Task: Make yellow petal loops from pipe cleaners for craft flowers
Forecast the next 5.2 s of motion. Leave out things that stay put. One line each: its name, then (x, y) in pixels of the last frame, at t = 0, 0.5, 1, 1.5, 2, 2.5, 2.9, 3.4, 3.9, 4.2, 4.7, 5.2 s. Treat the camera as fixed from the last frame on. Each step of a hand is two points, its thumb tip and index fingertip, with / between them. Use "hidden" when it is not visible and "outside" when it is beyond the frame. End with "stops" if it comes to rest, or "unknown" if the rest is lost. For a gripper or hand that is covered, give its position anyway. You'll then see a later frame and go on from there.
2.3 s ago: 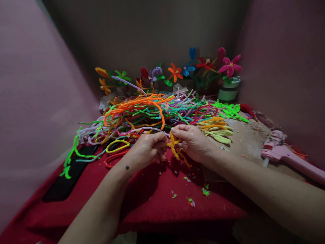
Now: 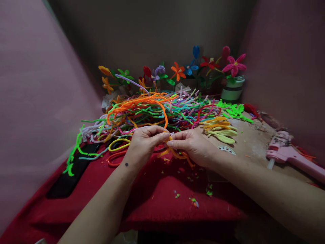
golden yellow pipe cleaner petal: (171, 140) (172, 141) (171, 142) (168, 138) (166, 140) (167, 143) (168, 142) (168, 142) (168, 142) (168, 142) (171, 132) (172, 133)
left hand: (170, 135)/(170, 137) (169, 135)/(171, 136) (172, 138)/(173, 139) (172, 137)/(171, 142) (175, 138)/(169, 143) (170, 135)/(168, 139) (170, 136)/(168, 139) (170, 137)/(168, 139) (170, 137)/(167, 139) (170, 137)/(168, 139) (173, 141)/(171, 140) (169, 139)/(169, 141)
right hand: (168, 145)/(169, 150) (168, 146)/(176, 152) (170, 147)/(176, 153) (169, 149)/(173, 153) (168, 148)/(173, 154) (168, 143)/(169, 142) (170, 141)/(172, 146) (170, 141)/(172, 146) (171, 140)/(172, 144) (170, 139)/(172, 144) (172, 135)/(174, 139) (170, 138)/(176, 142)

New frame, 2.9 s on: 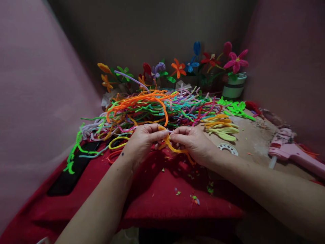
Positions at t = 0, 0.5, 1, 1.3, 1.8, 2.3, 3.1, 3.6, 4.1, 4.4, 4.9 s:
golden yellow pipe cleaner petal: (168, 140) (168, 139) (168, 140) (168, 140) (172, 129) (173, 130) (174, 130) (174, 130) (170, 136) (171, 136) (174, 137)
left hand: (170, 133)/(168, 137) (170, 134)/(168, 137) (170, 134)/(168, 136) (170, 134)/(168, 136) (173, 139)/(172, 137) (169, 136)/(169, 138) (170, 136)/(171, 142) (173, 136)/(171, 134) (170, 129)/(171, 134) (168, 128)/(170, 134) (174, 133)/(174, 136)
right hand: (171, 138)/(173, 143) (171, 139)/(173, 143) (171, 137)/(172, 141) (171, 136)/(172, 142) (172, 132)/(174, 136) (171, 135)/(176, 139) (170, 136)/(178, 135) (171, 135)/(179, 138) (168, 141)/(176, 145) stops

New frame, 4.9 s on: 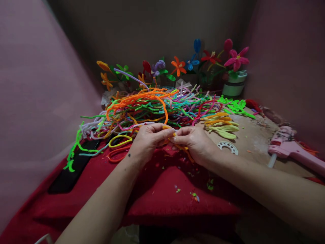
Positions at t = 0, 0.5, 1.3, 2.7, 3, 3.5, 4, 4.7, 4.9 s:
golden yellow pipe cleaner petal: (174, 135) (170, 135) (169, 140) (167, 137) (169, 143) (174, 127) (175, 124) (173, 131) (174, 131)
left hand: (174, 131)/(174, 134) (175, 135)/(172, 139) (167, 132)/(165, 138) (174, 131)/(169, 138) (173, 133)/(172, 138) (171, 137)/(169, 145) (176, 132)/(174, 132) (173, 130)/(173, 139) (172, 129)/(173, 140)
right hand: (170, 140)/(176, 141) (169, 143)/(176, 144) (168, 145)/(174, 147) (165, 143)/(171, 146) (167, 143)/(173, 146) (170, 131)/(177, 137) (173, 128)/(176, 131) stops

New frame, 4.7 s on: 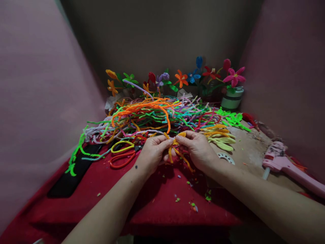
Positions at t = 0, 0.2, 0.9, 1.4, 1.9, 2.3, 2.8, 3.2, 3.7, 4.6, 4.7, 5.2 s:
right hand: (176, 136)/(178, 141) (176, 137)/(178, 141) (177, 136)/(175, 139) (175, 141)/(174, 141) (175, 144)/(173, 143) (175, 142)/(175, 145) (176, 145)/(174, 145) (176, 142)/(178, 145) (176, 137)/(177, 144) (178, 133)/(176, 139) (179, 133)/(177, 141) (176, 137)/(177, 143)

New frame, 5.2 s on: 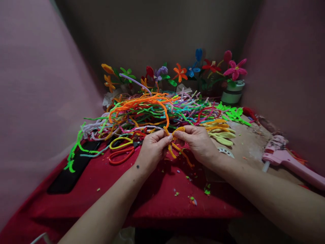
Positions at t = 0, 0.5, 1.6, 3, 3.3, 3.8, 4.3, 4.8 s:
left hand: (175, 136)/(173, 143) (175, 136)/(172, 144) (174, 140)/(174, 136) (160, 124)/(163, 131) (172, 139)/(168, 141) (170, 139)/(168, 143) (176, 150)/(179, 152) (174, 138)/(175, 140)
right hand: (174, 132)/(176, 138) (175, 131)/(175, 138) (166, 144)/(172, 153) (168, 144)/(175, 149) (173, 136)/(174, 143) (172, 141)/(173, 143) (175, 139)/(173, 143) (176, 136)/(173, 139)

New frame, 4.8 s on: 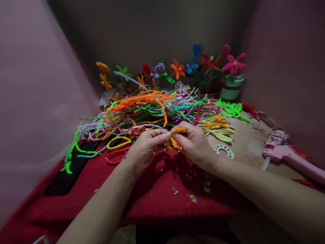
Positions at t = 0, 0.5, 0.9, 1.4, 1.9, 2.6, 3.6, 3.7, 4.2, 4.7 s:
left hand: (172, 136)/(172, 138) (169, 139)/(169, 143) (165, 132)/(168, 136) (166, 140)/(173, 153) (167, 141)/(167, 144) (171, 146)/(168, 155) (172, 142)/(168, 151) (172, 143)/(169, 150) (171, 137)/(174, 148) (175, 144)/(170, 153)
right hand: (174, 133)/(170, 137) (175, 136)/(171, 138) (171, 135)/(170, 137) (169, 139)/(170, 139) (174, 135)/(171, 137) (176, 135)/(172, 137) (170, 134)/(169, 137) (172, 133)/(170, 138) (174, 129)/(173, 134) (171, 133)/(169, 136)

